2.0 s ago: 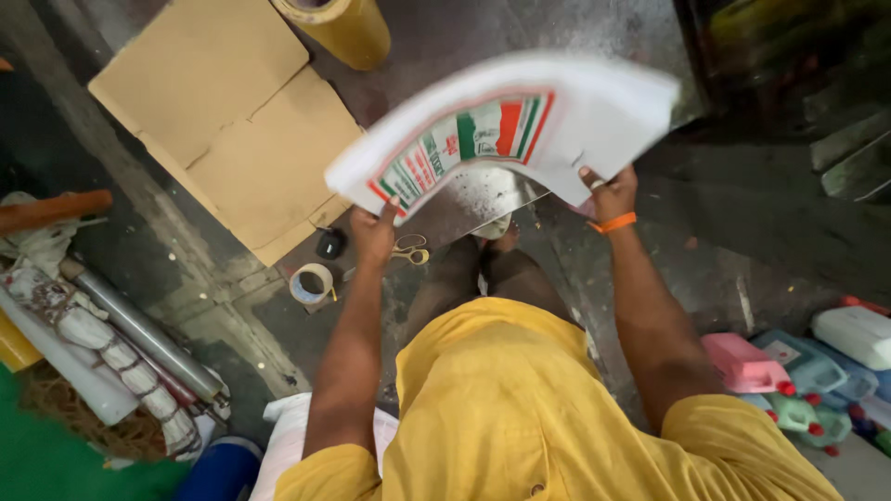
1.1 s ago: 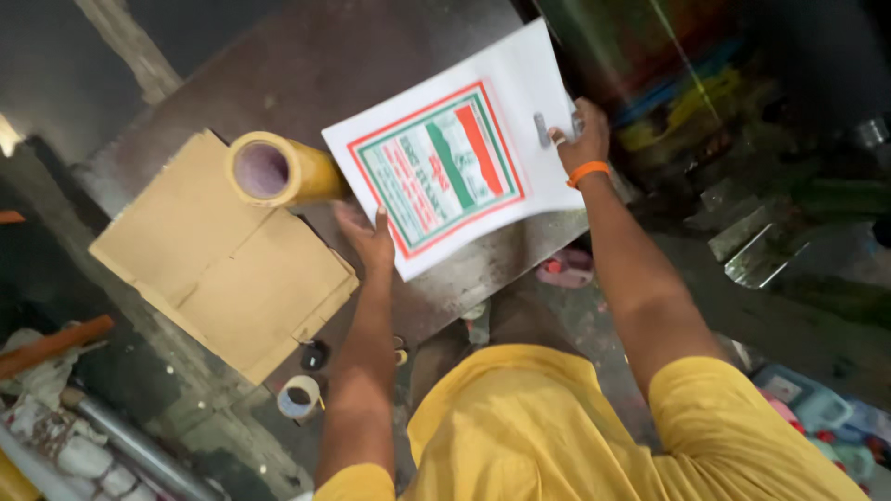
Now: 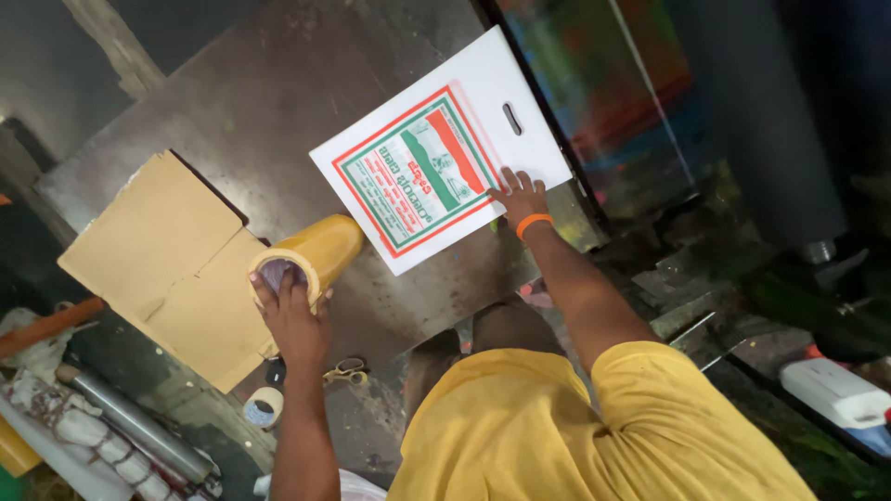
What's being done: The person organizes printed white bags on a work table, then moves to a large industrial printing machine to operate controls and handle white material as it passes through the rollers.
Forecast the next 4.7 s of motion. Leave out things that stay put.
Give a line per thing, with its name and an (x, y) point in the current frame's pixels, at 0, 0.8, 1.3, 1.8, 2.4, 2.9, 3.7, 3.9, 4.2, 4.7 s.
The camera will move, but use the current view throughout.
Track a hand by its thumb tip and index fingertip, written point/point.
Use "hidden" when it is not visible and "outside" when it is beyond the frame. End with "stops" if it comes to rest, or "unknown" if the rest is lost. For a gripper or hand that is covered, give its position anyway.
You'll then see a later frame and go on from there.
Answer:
long yellow tape roll: (309, 259) (334, 266) (342, 300) outside hidden hidden hidden hidden hidden hidden
left hand: (327, 293)/(302, 279) (344, 292)/(325, 271) (335, 279)/(306, 267) outside outside outside outside outside unknown
right hand: (507, 213)/(490, 190) (503, 226)/(496, 187) (548, 351)/(557, 325) outside outside outside outside outside outside unknown

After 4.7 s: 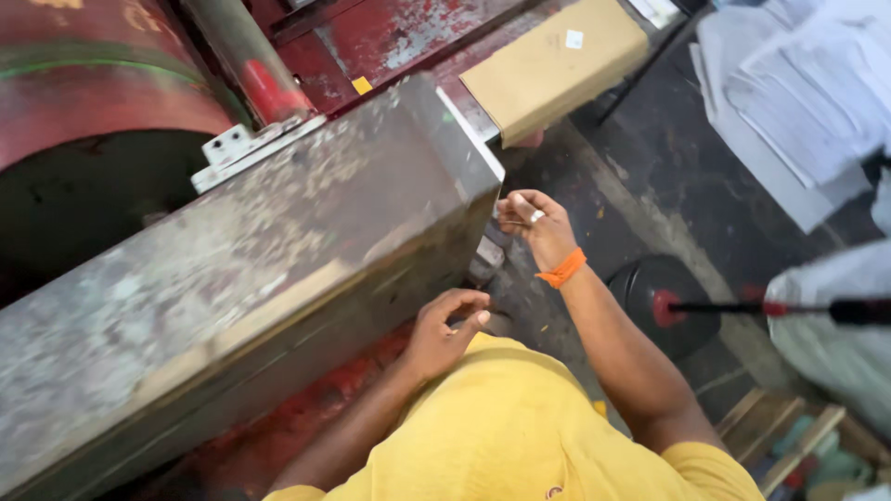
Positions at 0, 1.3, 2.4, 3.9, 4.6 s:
small piece of beige tape: hidden (396, 98) (432, 36) (455, 75) (463, 65)
left hand: (485, 314)/(484, 296) (418, 102)/(400, 115) (442, 49)/(444, 50) (462, 71)/(457, 70) (474, 49)/(477, 50)
right hand: (518, 201)/(508, 202) (399, 85)/(387, 93) (448, 10)/(432, 31) (444, 78)/(444, 85) (460, 73)/(453, 76)

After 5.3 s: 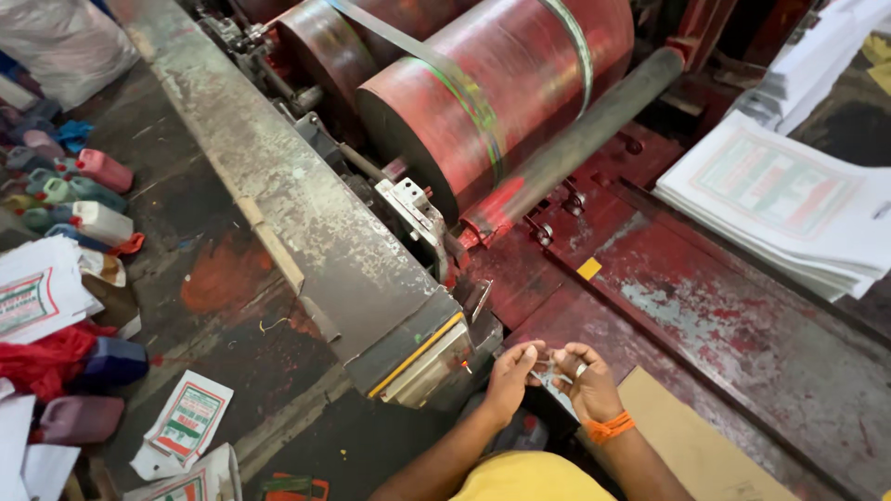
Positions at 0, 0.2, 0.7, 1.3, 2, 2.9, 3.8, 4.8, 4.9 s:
white printed bag: (780, 195) (780, 195) (780, 195) (782, 237) (709, 257) (526, 236) stops
left hand: (533, 351)/(546, 348) (544, 358)/(558, 365) (609, 359)/(602, 346) (624, 355)/(627, 332) (615, 310)/(603, 299) (589, 332)/(581, 310) (219, 374)/(221, 355) (141, 50)/(138, 40) (138, 3)/outside
right hand: (570, 355)/(572, 349) (563, 369)/(565, 365) (647, 334)/(655, 320) (717, 311)/(727, 286) (690, 382)/(694, 352) (638, 344)/(651, 329) (220, 335)/(216, 322) (139, 70)/(139, 62) (139, 58)/(141, 49)

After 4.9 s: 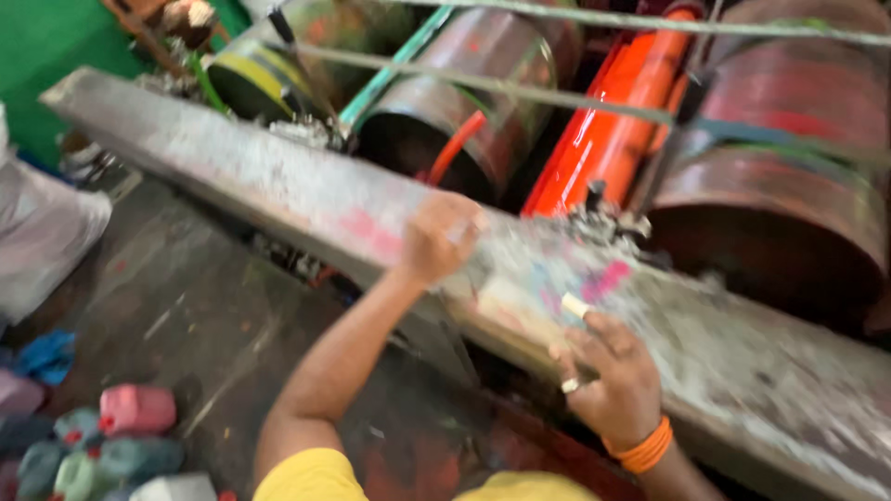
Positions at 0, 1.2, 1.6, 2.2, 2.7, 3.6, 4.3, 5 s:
black-handled metal lever: (302, 63) (284, 57) (304, 73) (385, 139) (422, 169) hidden hidden hidden
black-handled metal lever: (675, 118) (675, 118) (675, 118) (675, 118) (700, 95) hidden hidden hidden
left hand: (478, 225)/(475, 218) (299, 17)/(287, 10) (294, 2)/(305, 21) (454, 145)/(445, 156) (696, 55)/(694, 70) unknown

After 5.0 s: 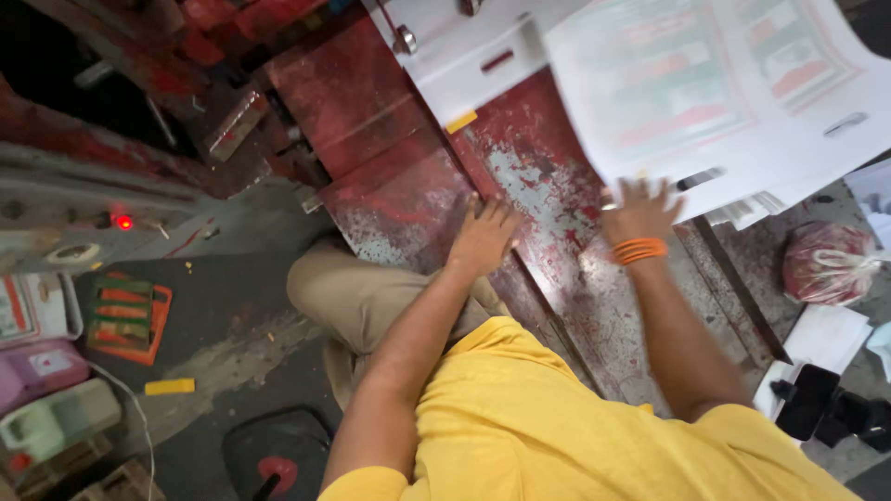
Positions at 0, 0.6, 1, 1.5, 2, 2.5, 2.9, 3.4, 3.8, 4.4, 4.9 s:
white printed bag: (661, 90) (548, 135) (531, 106) (518, 90) (499, 76) (499, 76) hidden hidden hidden hidden hidden
white printed bag: (807, 70) (807, 70) (807, 70) (807, 70) (721, 71) (555, 146) (553, 139) (527, 96) (515, 89) (466, 33) (466, 33)
white printed bag: hidden hidden hidden hidden hidden (740, 57) (740, 57) (740, 57) (740, 57) (668, 70) (545, 136)
left hand: (513, 242)/(514, 214) (514, 232)/(501, 216) (505, 217)/(495, 199) (499, 215)/(489, 194) (501, 215)/(490, 191) (502, 215)/(492, 193) (505, 217)/(492, 203) (497, 204)/(485, 189) (498, 214)/(489, 190) (115, 250)/(91, 261) (81, 258)/(85, 258)
right hand: (607, 205)/(624, 177) (531, 263)/(547, 229) (508, 232)/(525, 197) (533, 181)/(544, 153) (633, 165)/(649, 147) (516, 252)/(519, 232) (528, 258)/(541, 224) (502, 216)/(515, 183) (550, 166)/(559, 136) (617, 178)/(632, 154) (526, 247)/(540, 214)

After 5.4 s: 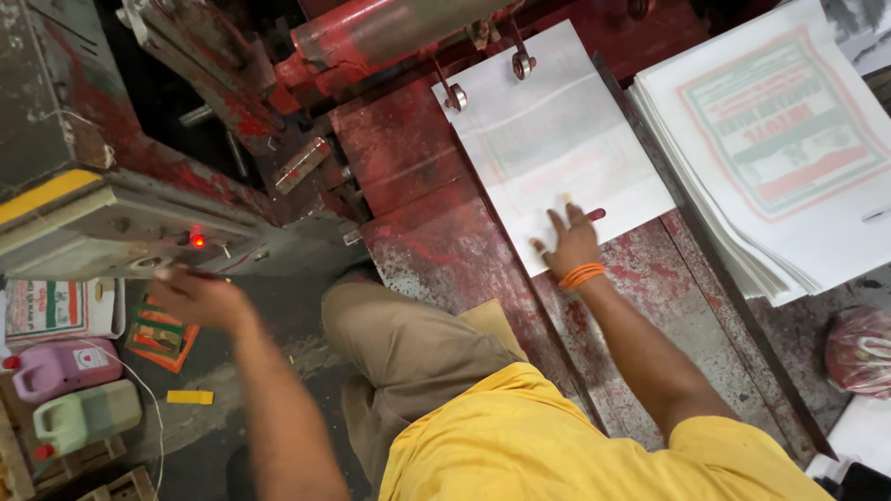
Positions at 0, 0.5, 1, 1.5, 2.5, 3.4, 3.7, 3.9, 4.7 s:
white printed bag: (557, 146) (488, 50) hidden hidden hidden hidden hidden hidden hidden
white printed bag: (777, 139) (701, 156) (554, 157) (496, 56) hidden hidden hidden hidden hidden
white printed bag: hidden (801, 134) (801, 134) (689, 150) (503, 68) hidden hidden hidden hidden
white printed bag: hidden hidden hidden (829, 127) (744, 147) (526, 102) hidden hidden hidden
white printed bag: hidden hidden hidden hidden (875, 150) (773, 145) (637, 164) (573, 182) (485, 36)
white printed bag: hidden hidden hidden hidden hidden hidden (785, 139) (785, 139) (643, 159)
left hand: (172, 267)/(188, 265) (543, 289)/(543, 255) (528, 270)/(520, 248) (527, 274)/(524, 240) (527, 276)/(524, 244) (525, 276)/(522, 242) (527, 277)/(524, 246) (526, 271)/(527, 234) (527, 273)/(530, 237)
right hand: (540, 243)/(559, 211) (642, 256)/(661, 222) (537, 254)/(538, 221) (641, 248)/(659, 217) (658, 242)/(693, 201) (684, 234)/(742, 190) (596, 257)/(600, 242) (540, 282)/(546, 259) (603, 257)/(611, 239)

